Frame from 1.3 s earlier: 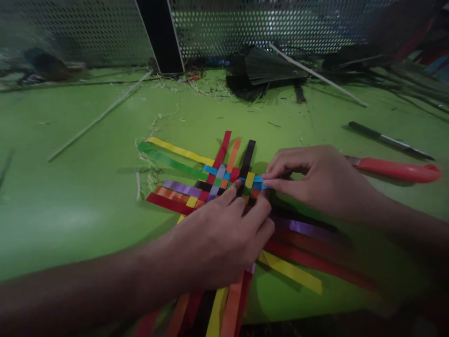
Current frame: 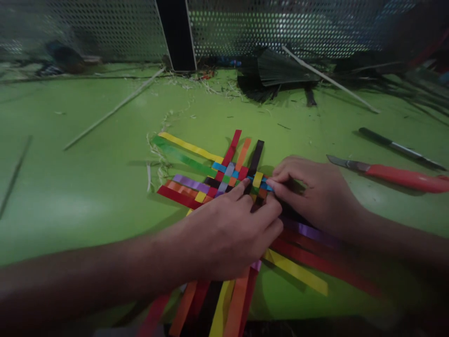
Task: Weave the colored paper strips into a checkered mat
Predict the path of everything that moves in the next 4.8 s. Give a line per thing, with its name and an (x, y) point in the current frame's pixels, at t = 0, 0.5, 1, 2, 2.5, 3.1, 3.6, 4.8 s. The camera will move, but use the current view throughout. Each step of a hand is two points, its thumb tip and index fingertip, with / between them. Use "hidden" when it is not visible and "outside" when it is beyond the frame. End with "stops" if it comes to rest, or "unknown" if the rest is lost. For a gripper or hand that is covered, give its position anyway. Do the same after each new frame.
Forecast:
left hand: (258, 233)/(260, 227) (254, 231)/(262, 227) (253, 224)/(259, 220) (232, 195)/(236, 179) (235, 195)/(239, 178) (229, 189)/(235, 180) (225, 186)/(240, 179) (229, 188)/(237, 172)
right hand: (269, 181)/(277, 192) (268, 182)/(264, 193) (268, 180)/(264, 188) (265, 181)/(274, 195) (263, 176)/(276, 190) (253, 176)/(263, 184) (262, 180)/(260, 189) (264, 173)/(262, 172)

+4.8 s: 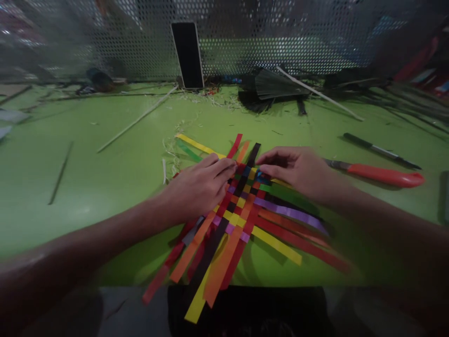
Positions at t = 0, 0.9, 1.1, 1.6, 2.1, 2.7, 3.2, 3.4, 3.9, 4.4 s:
left hand: (229, 182)/(236, 170) (228, 180)/(234, 174) (228, 181)/(237, 169) (229, 184)/(245, 173) (227, 183)/(245, 172) (229, 183)/(243, 173) (229, 183)/(243, 172) (228, 181)/(242, 168) (230, 182)/(238, 172) (221, 180)/(238, 169)
right hand: (257, 169)/(256, 168) (265, 181)/(256, 165) (265, 171)/(259, 167) (263, 172)/(264, 168) (272, 184)/(270, 180) (262, 182)/(257, 171) (261, 183)/(260, 175) (258, 182)/(261, 177) (256, 178)/(258, 176) (252, 173)/(247, 175)

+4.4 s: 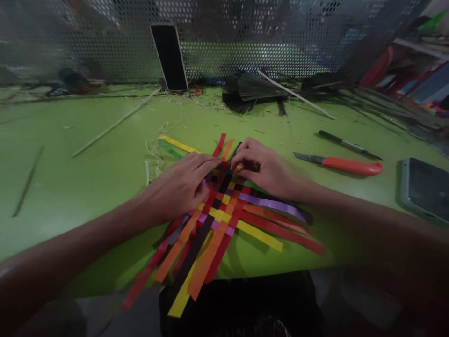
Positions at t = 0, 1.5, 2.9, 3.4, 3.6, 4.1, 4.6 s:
woven mat of multicolored paper strips: (220, 194) (219, 193) (215, 188) (214, 190) (215, 192) (210, 188) (209, 190)
left hand: (205, 178)/(222, 166) (209, 172)/(224, 163) (212, 160)/(211, 157) (210, 163)/(212, 163) (210, 165)/(211, 164) (204, 156)/(206, 153) (193, 144)/(192, 144)
right hand: (236, 169)/(231, 172) (243, 180)/(248, 182) (259, 170)/(240, 183) unknown

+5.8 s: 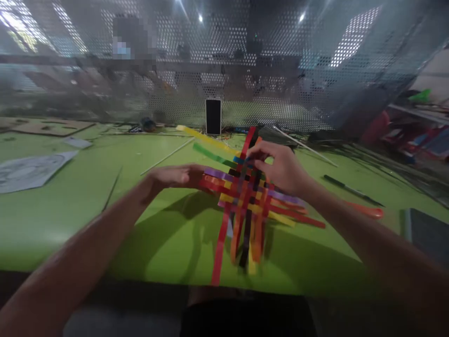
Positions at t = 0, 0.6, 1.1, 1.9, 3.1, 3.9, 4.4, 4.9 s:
woven mat of multicolored paper strips: (245, 186) (252, 193) (250, 198) (246, 204) (244, 201) (246, 200) (248, 196) (245, 191)
left hand: (193, 177)/(222, 183) (244, 185)/(244, 180) (249, 185)/(246, 186) (243, 189)/(241, 190) (243, 187)/(243, 187) (243, 187)/(241, 188) (239, 184)/(233, 186) (232, 177)/(228, 182)
right hand: (254, 162)/(248, 161) (250, 167)/(243, 171) (246, 173)/(246, 162) (243, 181)/(245, 175) (245, 179)/(243, 174) (247, 180)/(243, 177) (268, 167)/(267, 164) (288, 158)/(292, 166)

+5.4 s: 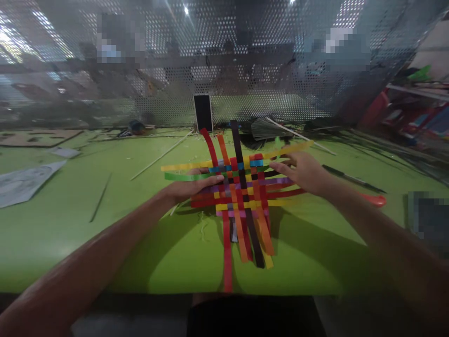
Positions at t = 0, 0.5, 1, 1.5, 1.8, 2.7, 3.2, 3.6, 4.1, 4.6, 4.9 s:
woven mat of multicolored paper strips: (239, 187) (236, 196) (229, 196) stops
left hand: (224, 176)/(223, 179) (229, 180)/(227, 188) (202, 185)/(201, 180) (217, 193)/(219, 182) (216, 190)/(222, 182) (216, 192)/(219, 186) (219, 189)/(219, 182) (221, 190)/(218, 187) (222, 185)/(219, 181) (220, 186)/(218, 181) (215, 175)/(213, 171)
right hand: (268, 162)/(274, 166) (288, 144)/(284, 139) (249, 188)/(247, 181) (248, 188)/(243, 183) (248, 187)/(243, 181) (252, 187)/(243, 189) (235, 185)/(237, 182) (232, 190)/(237, 184) (232, 188)/(235, 179) (234, 186)/(236, 184) (262, 169)/(257, 164)

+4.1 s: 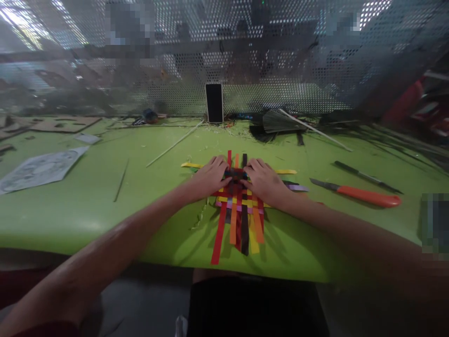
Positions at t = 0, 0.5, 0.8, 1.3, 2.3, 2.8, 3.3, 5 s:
woven mat of multicolored paper strips: (238, 188) (238, 186) (238, 188) (242, 191) (244, 190) (244, 189) (243, 188) (244, 179)
left hand: (231, 177)/(228, 172) (230, 177)/(227, 172) (225, 167)/(223, 162) (218, 173)/(211, 170) (245, 213)/(243, 208) (238, 205)/(242, 202) (241, 204)/(244, 204) (212, 188)/(216, 185)
right hand: (241, 180)/(244, 172) (243, 178)/(244, 177) (271, 163)/(267, 157) (272, 163)/(267, 163) (261, 204)/(254, 204) (260, 197)/(253, 202) (257, 201)/(253, 205) unknown

